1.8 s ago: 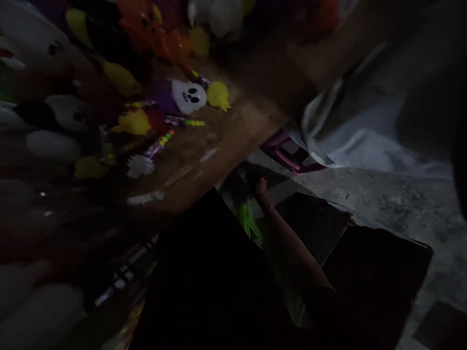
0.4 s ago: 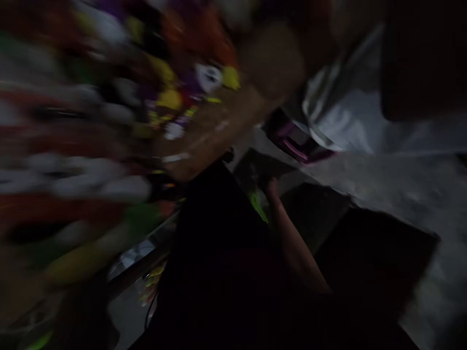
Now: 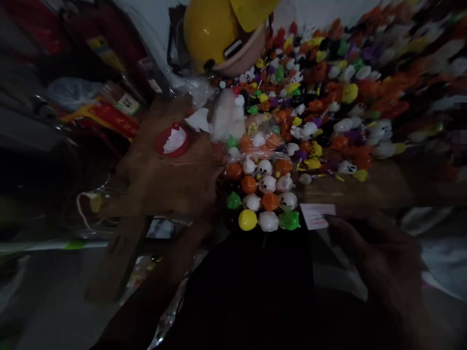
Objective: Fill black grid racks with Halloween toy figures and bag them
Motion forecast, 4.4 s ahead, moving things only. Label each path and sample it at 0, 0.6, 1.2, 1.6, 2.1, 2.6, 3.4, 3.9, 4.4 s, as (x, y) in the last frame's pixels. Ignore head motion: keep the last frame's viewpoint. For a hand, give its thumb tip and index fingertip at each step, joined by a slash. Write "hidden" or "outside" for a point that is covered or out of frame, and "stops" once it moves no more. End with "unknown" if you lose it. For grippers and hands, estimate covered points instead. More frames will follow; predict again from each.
small white paper label: (317, 215) (268, 174) (264, 162) (258, 169) (263, 169) (263, 167) (263, 162) stops
clear plastic bag: (255, 141) (245, 140) (255, 136) (253, 137) (255, 136) (257, 135) (257, 134) (249, 140) (249, 140)
right hand: (332, 217)/(338, 217) (275, 165)/(278, 164) (276, 156)/(270, 153) (266, 163)/(265, 163) (273, 159)/(265, 159) (269, 158)/(258, 156) (266, 164)/(263, 164) (313, 164)/(315, 172) (278, 197)/(276, 193)

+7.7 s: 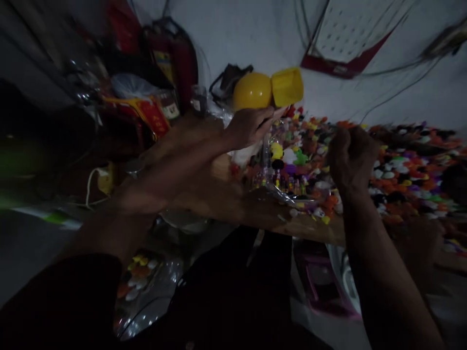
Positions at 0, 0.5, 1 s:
black grid rack filled with Halloween toys: (283, 167) (264, 181) (260, 195)
clear plastic bag: (281, 160) (263, 180) (260, 197)
left hand: (273, 120)/(265, 128) (246, 162)/(243, 170) (231, 216)/(232, 214)
right hand: (341, 128)/(337, 151) (301, 188)/(296, 199) (309, 219)/(303, 225)

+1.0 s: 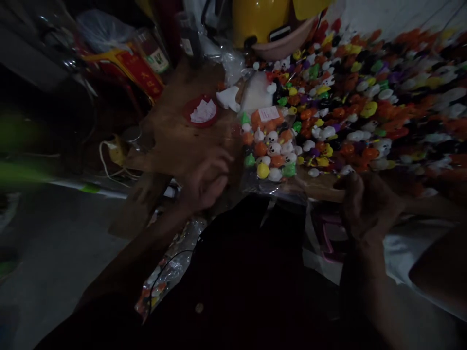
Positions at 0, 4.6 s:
small white paper label: (269, 114) (280, 116)
left hand: (232, 177)/(234, 174) (278, 107)/(277, 116)
right hand: (339, 176)/(329, 185) (344, 162)/(352, 154)

